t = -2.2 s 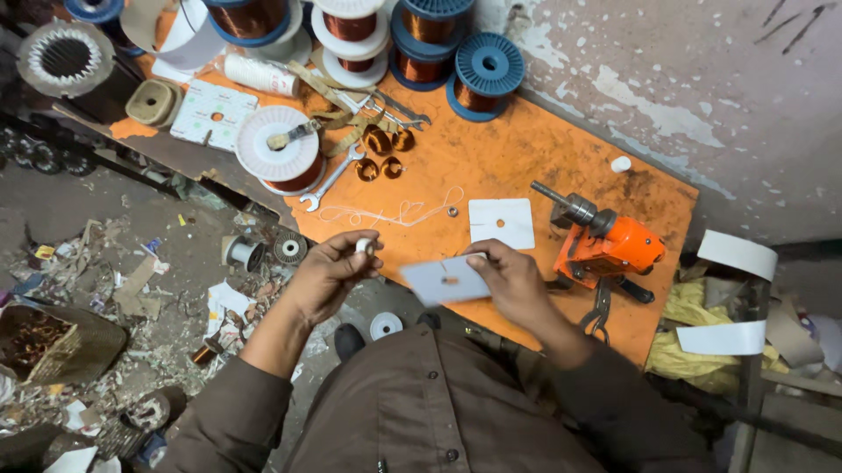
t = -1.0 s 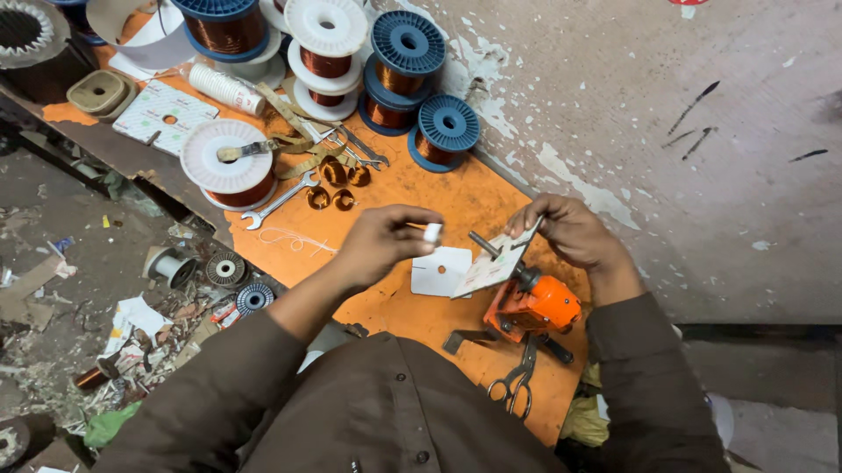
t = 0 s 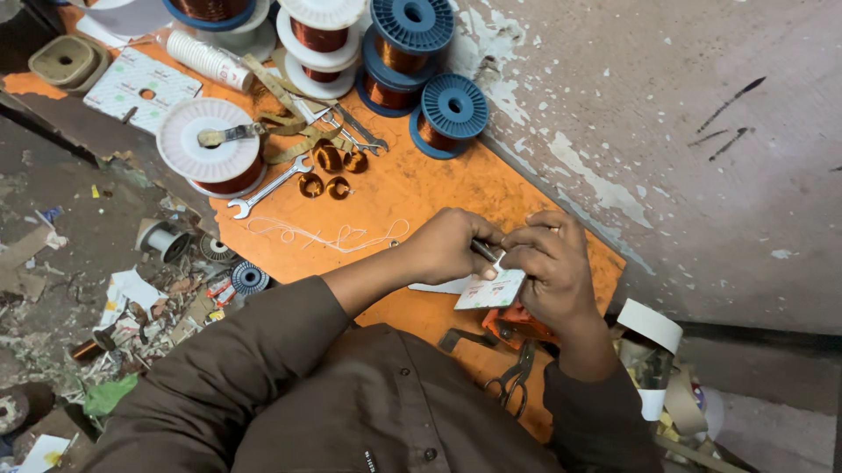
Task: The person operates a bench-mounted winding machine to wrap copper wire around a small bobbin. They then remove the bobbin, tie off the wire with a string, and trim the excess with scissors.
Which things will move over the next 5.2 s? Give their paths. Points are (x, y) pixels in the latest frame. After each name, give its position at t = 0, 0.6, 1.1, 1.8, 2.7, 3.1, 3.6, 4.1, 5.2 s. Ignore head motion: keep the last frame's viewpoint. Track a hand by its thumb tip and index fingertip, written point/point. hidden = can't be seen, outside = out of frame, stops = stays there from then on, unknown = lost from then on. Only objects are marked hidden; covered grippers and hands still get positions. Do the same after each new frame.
white square plate with center hole: (441, 285) (446, 267) (443, 271) (449, 245) (526, 234) (535, 247) (525, 261) (512, 255) (507, 257)
small metal nut: (393, 242) hidden hidden hidden hidden hidden hidden hidden (457, 243)
left hand: (490, 280)/(505, 247) (419, 294)/(423, 238) (426, 275)/(428, 258) (400, 253)/(405, 224) (479, 262)/(484, 231) (496, 283)/(504, 250) (502, 288)/(506, 249) (385, 251)/(390, 242) (449, 253)/(463, 235)
right hand: (503, 263)/(505, 255) (493, 269)/(502, 260) (488, 272)/(500, 265) (490, 267)/(488, 263) (497, 265)/(493, 259) (516, 274)/(521, 237) (461, 317)/(502, 229) (461, 322)/(498, 232) (460, 325)/(499, 229)

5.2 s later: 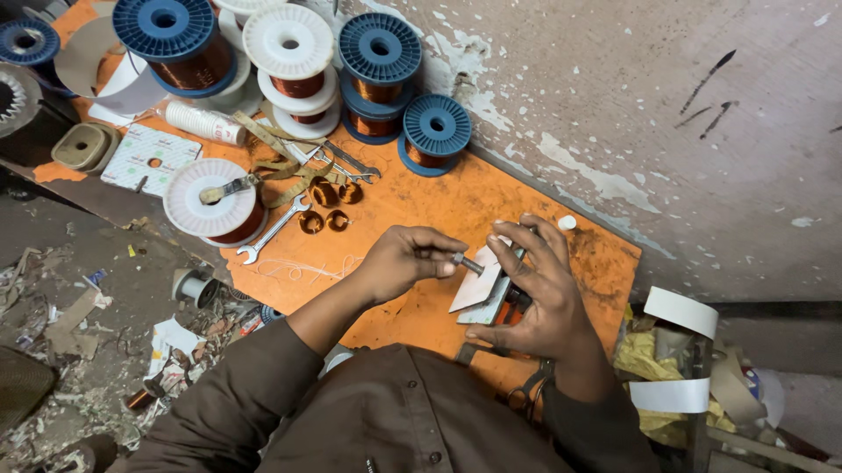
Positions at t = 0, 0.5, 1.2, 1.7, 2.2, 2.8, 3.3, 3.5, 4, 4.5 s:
square plate with green printed face: (487, 304) (489, 304) (488, 304) (487, 304) (489, 304) (492, 305) (496, 300) (501, 298) (516, 289) (516, 289)
white square plate with center hole: (479, 276) (482, 276) (479, 274) (477, 275) (480, 276) (484, 279) (486, 279) (488, 268) (496, 262) (500, 261)
small metal nut: (457, 258) (458, 259) (467, 265) (477, 266) (478, 269) (476, 271) hidden hidden hidden hidden
left hand: (450, 268)/(462, 248) (445, 263)/(446, 226) (455, 269)/(454, 235) (460, 266)/(454, 241) (468, 280)/(461, 246) (474, 274)/(479, 263) (467, 276)/(475, 261) (465, 271)/(470, 249) (469, 257)/(473, 259) (482, 260)/(483, 259)
right hand: (464, 341)/(487, 241) (464, 338)/(485, 241) (465, 337)/(486, 242) (467, 337)/(488, 239) (467, 336)/(489, 241) (467, 336)/(488, 240) (463, 330)/(486, 237) (469, 330)/(527, 223) (497, 319)/(510, 315) (521, 316)/(537, 304)

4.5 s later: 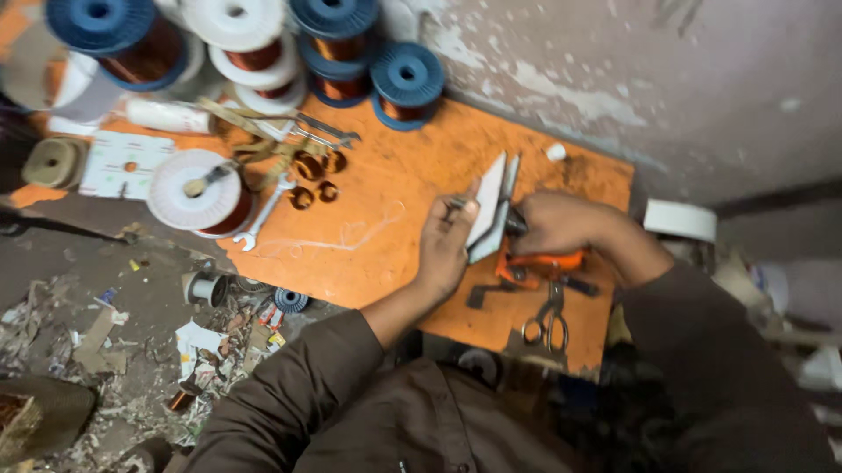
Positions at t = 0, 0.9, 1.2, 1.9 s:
left hand: (472, 206)/(473, 205) (473, 389)/(497, 367) (467, 279)/(472, 271) (476, 199)/(471, 196)
right hand: (520, 254)/(534, 240) (479, 386)/(477, 390) (547, 298)/(546, 294) (539, 201)/(550, 198)

